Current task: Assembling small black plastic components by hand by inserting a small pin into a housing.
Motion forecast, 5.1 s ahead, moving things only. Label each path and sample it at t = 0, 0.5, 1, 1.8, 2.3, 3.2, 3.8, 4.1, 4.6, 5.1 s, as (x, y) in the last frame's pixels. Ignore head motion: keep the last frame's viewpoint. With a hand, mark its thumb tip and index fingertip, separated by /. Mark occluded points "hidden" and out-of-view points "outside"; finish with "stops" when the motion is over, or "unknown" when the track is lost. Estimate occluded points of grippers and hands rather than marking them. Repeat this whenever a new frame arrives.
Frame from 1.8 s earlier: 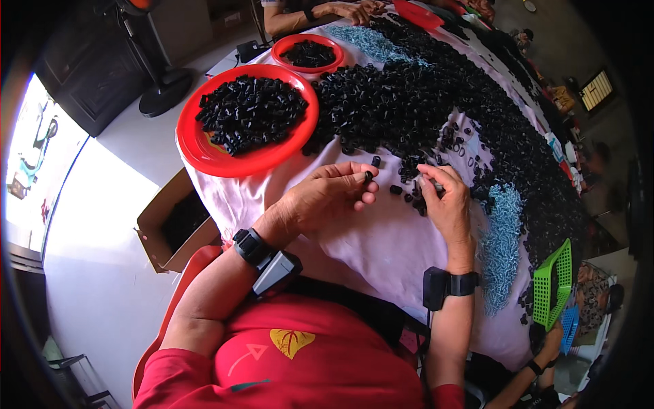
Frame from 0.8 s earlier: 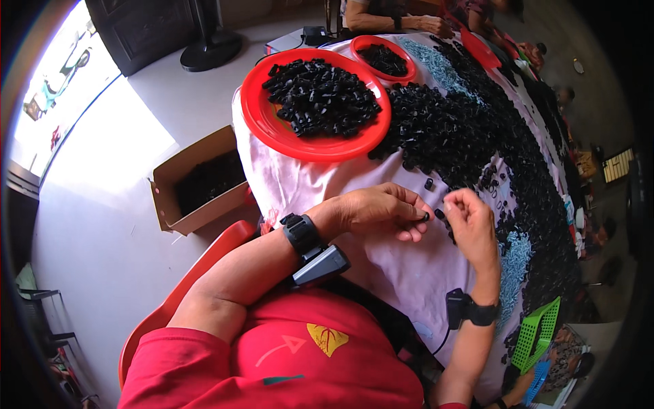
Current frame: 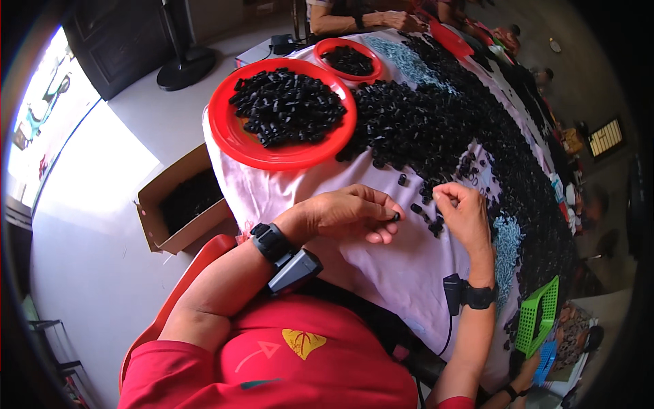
small black plastic housing: (395, 216) (400, 209) (414, 210) (411, 210) (413, 208) (412, 210) (417, 207) stops
left hand: (391, 212)/(401, 219) (397, 205)/(408, 207) (409, 208)/(414, 207) (412, 213)/(412, 208) (412, 213)/(407, 209) (411, 216)/(409, 212) (415, 208)/(416, 208) (412, 199)/(416, 210) (416, 203)/(413, 212) (414, 201)/(417, 205)
right hand: (438, 194)/(437, 192) (430, 218)/(433, 211) (426, 213)/(428, 204) (423, 214)/(424, 207) (422, 213)/(423, 206) (422, 215)/(423, 209) (424, 211)/(424, 205) stops

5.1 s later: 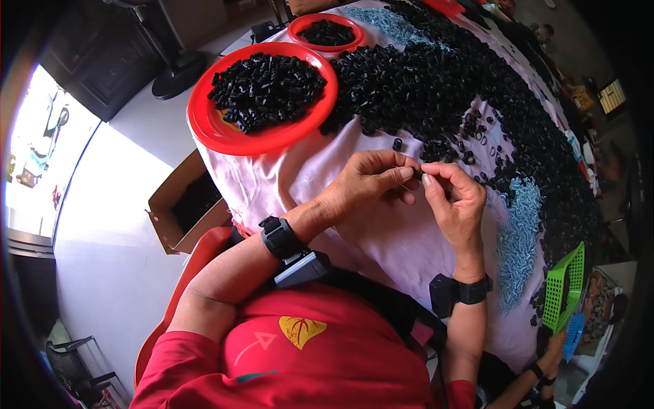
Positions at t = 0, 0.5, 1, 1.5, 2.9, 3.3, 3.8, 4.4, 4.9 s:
left hand: (410, 168)/(416, 172) (410, 177)/(411, 175) (409, 188)/(406, 185) (410, 175)/(411, 175) (405, 175)/(417, 185) (399, 164)/(415, 176) (382, 127)/(397, 136) (389, 169)/(390, 167) (384, 169)/(376, 179)
right hand: (426, 179)/(425, 167) (424, 181)/(423, 172) (422, 186)/(423, 181) (424, 176)/(421, 169) (413, 189)/(416, 161) (416, 181)/(423, 158) (433, 177)/(432, 168) (447, 172)/(443, 165) (458, 167)/(456, 160)

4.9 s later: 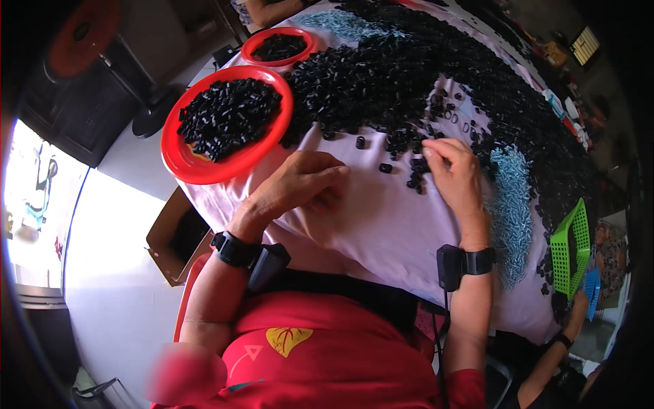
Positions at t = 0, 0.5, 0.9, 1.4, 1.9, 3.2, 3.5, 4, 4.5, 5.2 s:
left hand: (349, 170)/(346, 181) (384, 222)/(380, 223) (380, 220)/(372, 233) (385, 220)/(379, 230) (382, 218)/(379, 228) (377, 229)/(372, 237) (380, 173)/(382, 167) (379, 175)/(382, 159) (385, 162)/(391, 151) (369, 179)/(377, 162)
right hand: (428, 152)/(426, 145) (453, 151)/(452, 147) (452, 163)/(451, 162) (449, 151)/(447, 141) (455, 148)/(454, 140) (461, 202)/(464, 199) (433, 150)/(432, 148) (423, 160)/(420, 156) (425, 163)/(422, 160) (416, 177)/(415, 174)

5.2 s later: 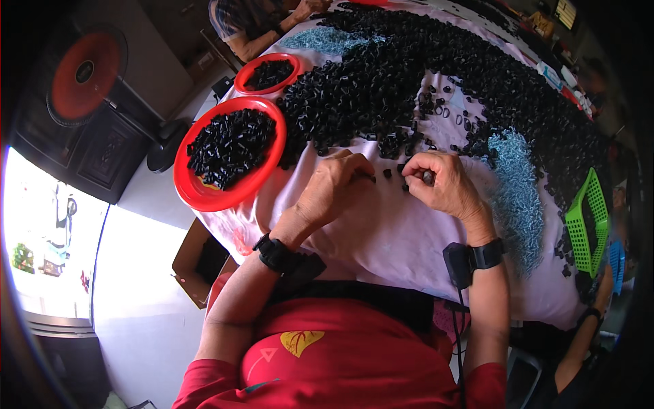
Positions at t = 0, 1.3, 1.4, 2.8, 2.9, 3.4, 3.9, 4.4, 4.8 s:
small black plastic housing: hidden (377, 174) (378, 174) (363, 175) (370, 177) (371, 180) (379, 184) stops
left hand: (368, 187)/(373, 169) (366, 169)/(377, 168) (366, 169)/(376, 168) (358, 176)/(370, 171) (363, 179)/(376, 175) (364, 180)/(377, 177) (371, 184)/(383, 182) (375, 184)/(383, 182) (373, 183)/(381, 178)
right hand: (412, 179)/(412, 175) (398, 174)/(397, 169) (399, 175)/(398, 170) (399, 173)/(391, 162) (401, 171)/(394, 159) (396, 173)/(392, 166) (390, 174)/(377, 163) (391, 178)/(382, 167) (393, 176)/(385, 167)

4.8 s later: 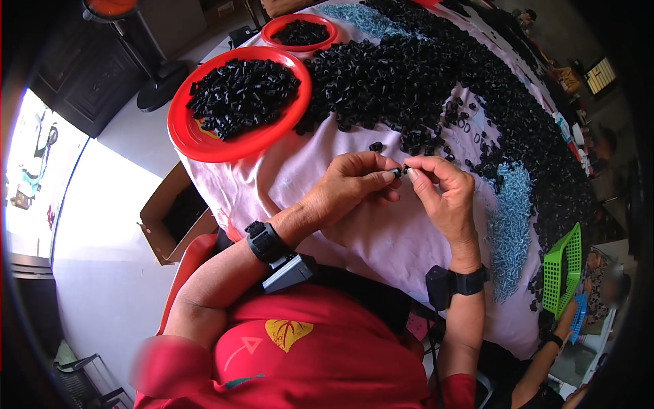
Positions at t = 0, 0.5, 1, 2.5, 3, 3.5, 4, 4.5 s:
left hand: (391, 173)/(398, 170) (390, 175)/(395, 170) (392, 178)/(394, 175) (393, 171)/(394, 171) (402, 166)/(404, 173) (394, 165)/(406, 176) (398, 171)/(407, 183) (399, 168)/(411, 179)
right hand: (413, 172)/(408, 161) (412, 174)/(406, 161) (409, 178)/(407, 168) (403, 181)/(403, 165) (401, 183)/(406, 161) stops

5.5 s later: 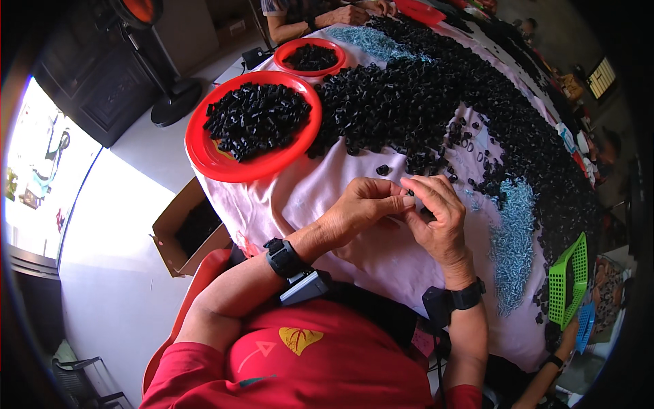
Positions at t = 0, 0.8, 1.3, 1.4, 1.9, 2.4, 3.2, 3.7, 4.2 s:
left hand: (405, 195)/(410, 203) (399, 196)/(414, 206) (399, 195)/(415, 206) (398, 195)/(413, 205) (358, 135)/(380, 146) (311, 113)/(330, 114) (376, 177)/(384, 189) (373, 179)/(382, 191) (401, 249)/(403, 245)
right hand: (406, 204)/(407, 178) (406, 207)/(404, 183) (405, 212)/(402, 179) (405, 209)/(401, 180) (424, 193)/(429, 177) (446, 181)/(444, 173) (443, 182)/(440, 172) (451, 180)/(447, 170) (457, 187)/(453, 183)

